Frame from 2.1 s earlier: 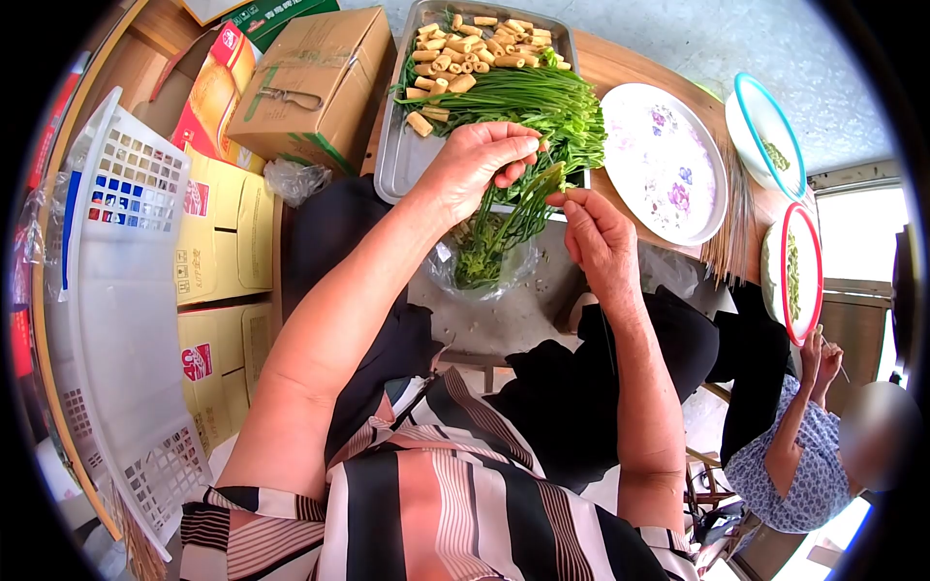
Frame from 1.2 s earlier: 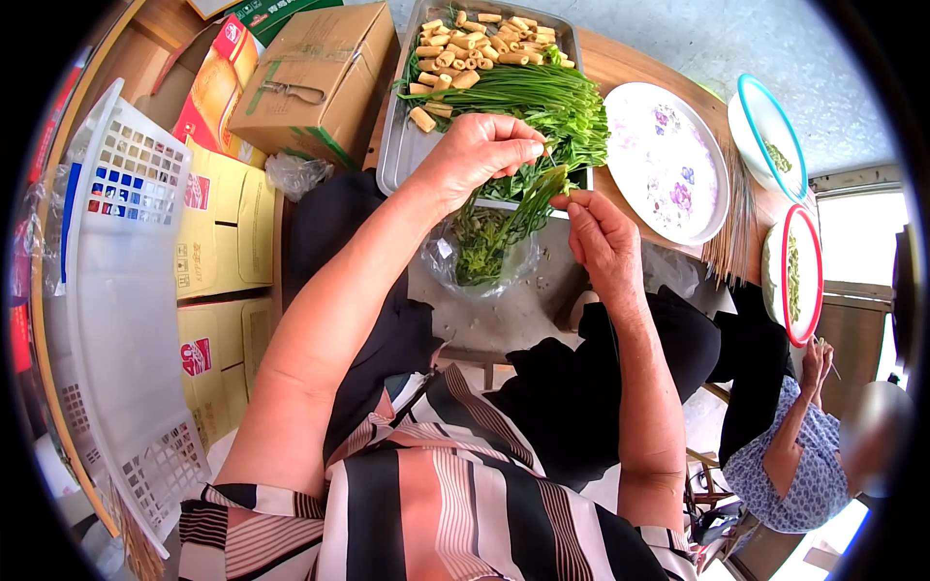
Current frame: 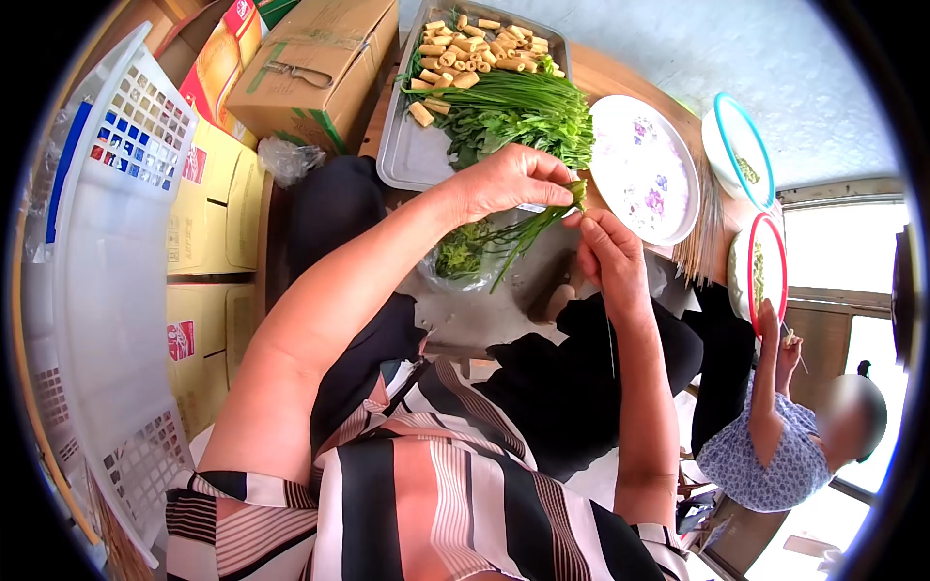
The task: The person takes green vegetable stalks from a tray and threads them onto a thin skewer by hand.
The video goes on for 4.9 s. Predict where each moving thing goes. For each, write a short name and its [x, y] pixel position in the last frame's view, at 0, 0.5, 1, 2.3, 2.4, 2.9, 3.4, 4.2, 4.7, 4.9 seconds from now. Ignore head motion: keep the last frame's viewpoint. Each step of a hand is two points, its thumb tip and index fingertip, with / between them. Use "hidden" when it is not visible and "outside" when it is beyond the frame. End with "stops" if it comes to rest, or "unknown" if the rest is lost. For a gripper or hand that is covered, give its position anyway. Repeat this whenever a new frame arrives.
thin skewer with green stalks: [578, 200] [583, 213] [572, 218] [624, 223] [626, 224] [623, 225] [618, 230] [636, 239] [648, 239] [639, 246]
bunch of green stalks: hidden hidden hidden hidden hidden [514, 65] [489, 10] [504, 57] [564, 263] [545, 268]
left hand: [568, 199]/[576, 193] [560, 185]/[563, 198] [562, 219]/[559, 228] [538, 111]/[546, 98] [538, 107]/[540, 91] [519, 62]/[520, 64] outside outside [590, 273]/[595, 272] [570, 270]/[579, 269]
right hand: [586, 221]/[568, 226] [603, 249]/[590, 252] [577, 235]/[565, 241] [631, 244]/[620, 247] [631, 244]/[619, 247] [626, 245]/[616, 249] [624, 247]/[612, 252] [633, 257]/[623, 261] [632, 271]/[624, 267] [615, 274]/[611, 276]

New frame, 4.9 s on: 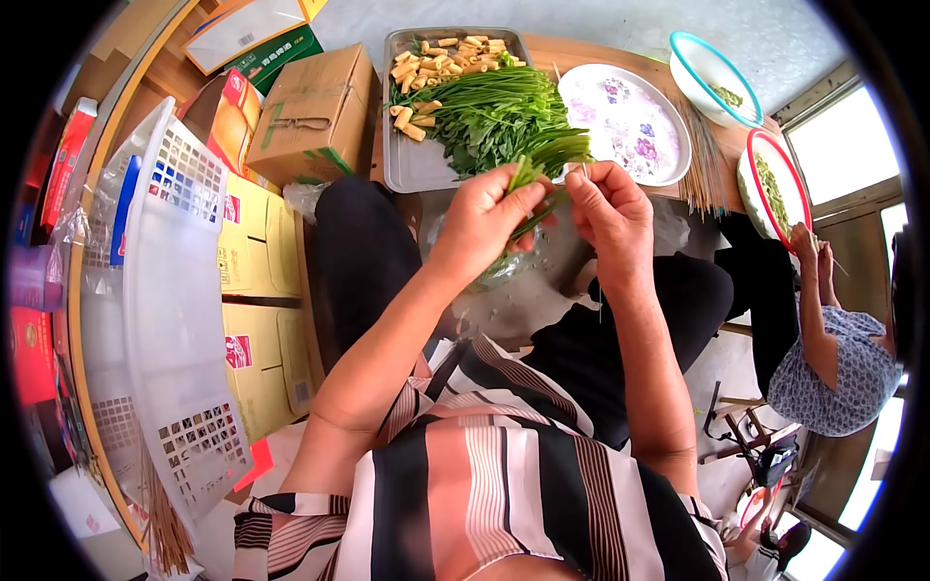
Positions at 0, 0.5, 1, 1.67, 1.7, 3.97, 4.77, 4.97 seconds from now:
thin skewer with green stalks: [583, 148] [578, 161] [563, 166] [551, 239] [550, 239] [549, 246] [544, 248] [545, 237]
bunch of green stalks: [517, 196] [487, 206] [481, 230] [455, 216] [454, 217] [452, 221] [453, 230] [473, 229]
left hand: [537, 190]/[548, 190] [525, 192]/[521, 191] [524, 209]/[525, 202] [479, 175]/[485, 171] [477, 175]/[485, 171] [479, 183]/[484, 178] [491, 201]/[495, 198] [520, 220]/[521, 218]
right hand: [571, 177]/[572, 182] [570, 190]/[570, 194] [565, 193]/[555, 196] [570, 273]/[564, 261] [569, 273]/[564, 260] [567, 279]/[561, 267] [566, 280]/[558, 271] [561, 264]/[553, 261]

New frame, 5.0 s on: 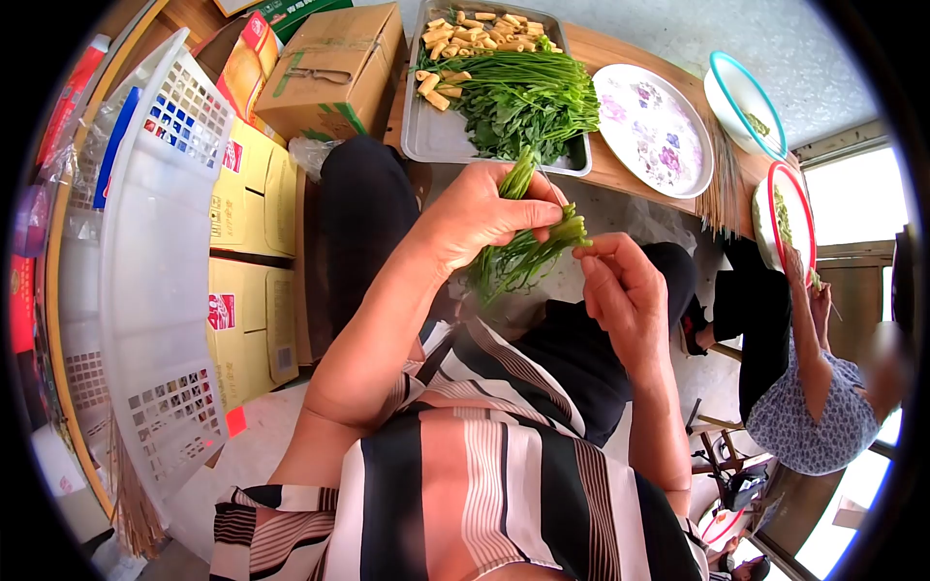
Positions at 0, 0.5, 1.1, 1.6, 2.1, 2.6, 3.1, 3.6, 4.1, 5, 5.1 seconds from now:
thin skewer with green stalks: [578, 232] [608, 171] [631, 170] [622, 180] [587, 231] [585, 233] [586, 235] [588, 238] [588, 239] [593, 234] [592, 229]
bunch of green stalks: [504, 211] [538, 200] [497, 180] [498, 205] [490, 203] [488, 203] [487, 204] [484, 205] [486, 204] [506, 197] [514, 197]
left hand: [557, 210]/[556, 208] [573, 218]/[569, 215] [537, 171]/[543, 173] [549, 181]/[548, 177] [531, 159]/[534, 160] [528, 155]/[532, 159] [528, 156]/[532, 159] [529, 157]/[532, 161] [529, 157]/[532, 161] [563, 202]/[565, 203] [568, 205]/[568, 205]
right hand: [591, 263]/[583, 259] [590, 197]/[581, 191] [607, 190]/[601, 197] [623, 206]/[622, 203] [593, 265]/[591, 233] [592, 269]/[589, 236] unknown

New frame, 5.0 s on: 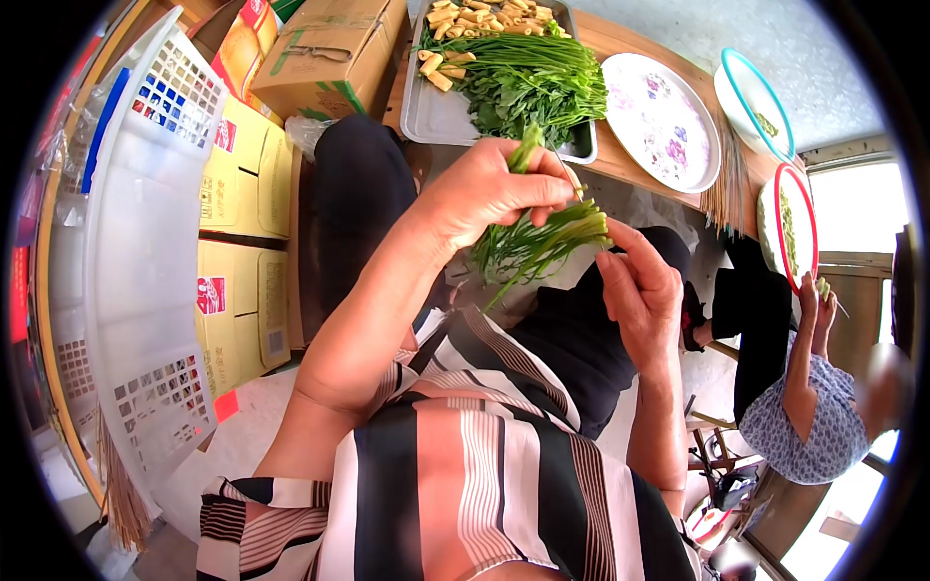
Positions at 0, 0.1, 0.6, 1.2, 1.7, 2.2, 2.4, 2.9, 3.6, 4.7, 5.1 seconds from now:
thin skewer with green stalks: [599, 225] [598, 220] [617, 163] [633, 161] [631, 162] [592, 230] [590, 230] [589, 232] [590, 232] [589, 228] [620, 188]
bunch of green stalks: [509, 182] [517, 182] [564, 199] [552, 196] [536, 188] [489, 189] [495, 190] [496, 192] hidden [502, 181] [516, 173]
left hand: [570, 190]/[571, 191] [574, 193]/[574, 193] [596, 215]/[594, 189] [578, 204]/[581, 198] [574, 194]/[576, 185] [529, 147]/[534, 148] [535, 150]/[541, 151] [537, 153]/[540, 153] unknown
right hand: [602, 259]/[599, 226] [603, 254]/[599, 222] [598, 194]/[623, 153] [605, 183]/[629, 150] [606, 189]/[632, 154] [593, 254]/[588, 227] [593, 257]/[588, 229] [591, 257]/[588, 230] [593, 256]/[587, 229] [593, 251]/[586, 228] [622, 209]/[621, 180]

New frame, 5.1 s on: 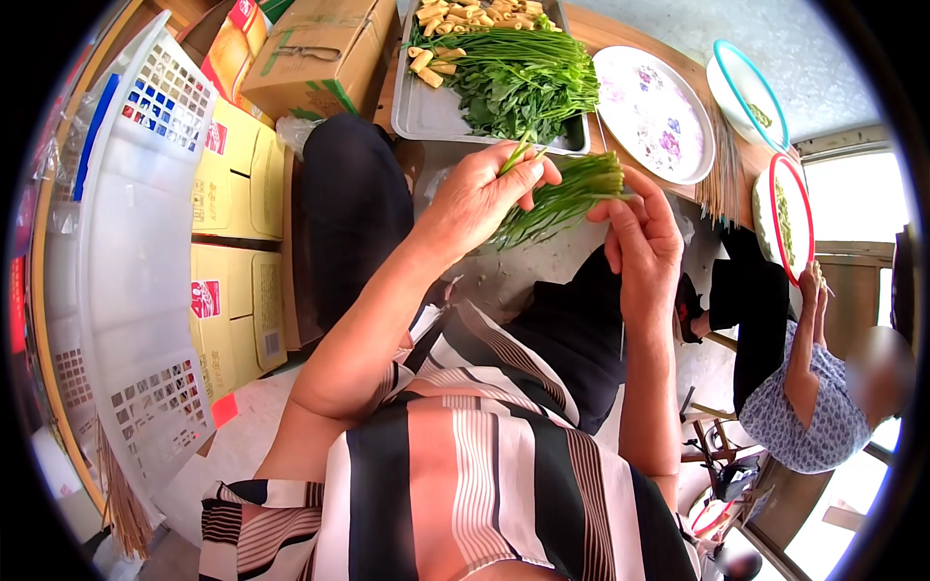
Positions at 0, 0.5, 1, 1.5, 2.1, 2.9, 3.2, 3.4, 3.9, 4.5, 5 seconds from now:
thin skewer with green stalks: [615, 180] [583, 208] [561, 216] [562, 218] [564, 219] [608, 144] [610, 142] [610, 157] [568, 213] stops
bunch of green stalks: [509, 167] [461, 162] [458, 176] [461, 176] [460, 173] [537, 201] [518, 189] [479, 184] [465, 189] [466, 187] [454, 178]
left hand: [547, 166]/[554, 175] [502, 132]/[515, 136] [503, 141]/[513, 146] [506, 141]/[518, 146] [510, 148]/[521, 156] [569, 218]/[562, 240] [560, 208]/[557, 218] [524, 169]/[530, 169] [501, 137]/[516, 141] stops
right hand: [617, 200]/[615, 172] [594, 234]/[583, 206] [576, 242]/[564, 214] unknown

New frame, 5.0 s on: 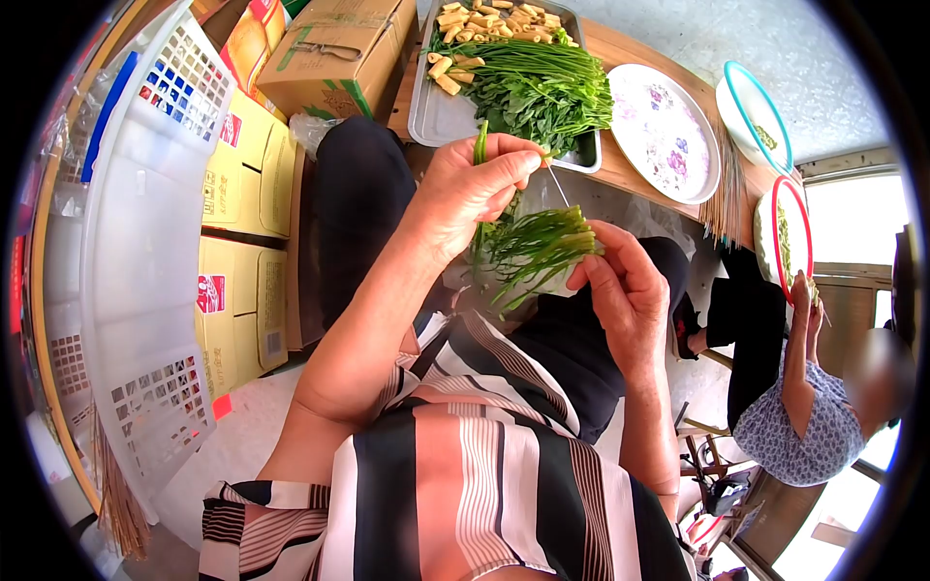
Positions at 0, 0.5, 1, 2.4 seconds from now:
thin skewer with green stalks: [584, 232] [585, 233] hidden [615, 166]
bunch of green stalks: [480, 189] [476, 190] [475, 191] [557, 206]
left hand: [531, 155]/[540, 158] [533, 161]/[539, 157] [535, 164]/[539, 159] [555, 211]/[553, 194]

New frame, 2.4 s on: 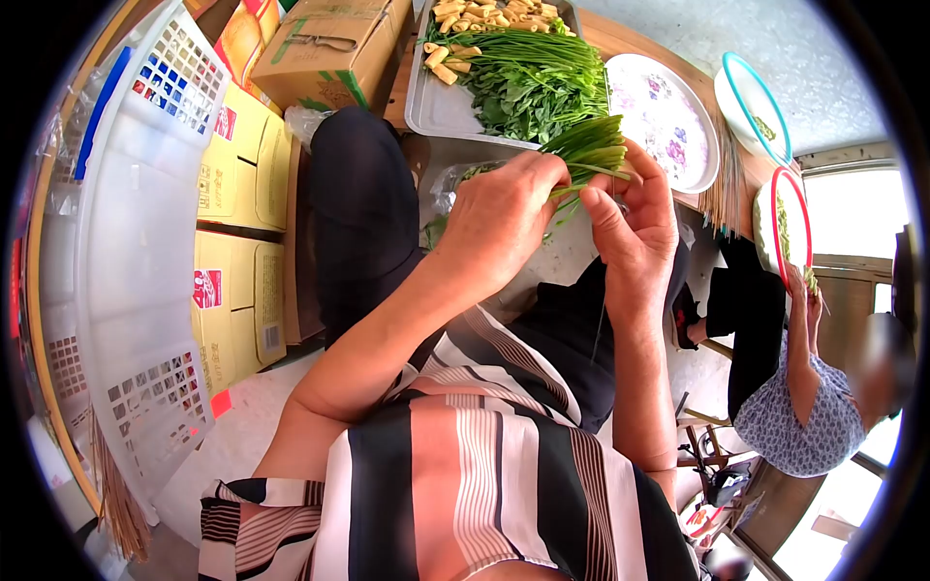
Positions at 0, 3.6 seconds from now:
thin skewer with green stalks: [618, 151] [591, 226]
bunch of green stalks: [558, 192] [506, 203]
left hand: [557, 198]/[555, 180] [542, 145]/[550, 150]
right hand: [591, 191]/[621, 143] [598, 255]/[591, 223]

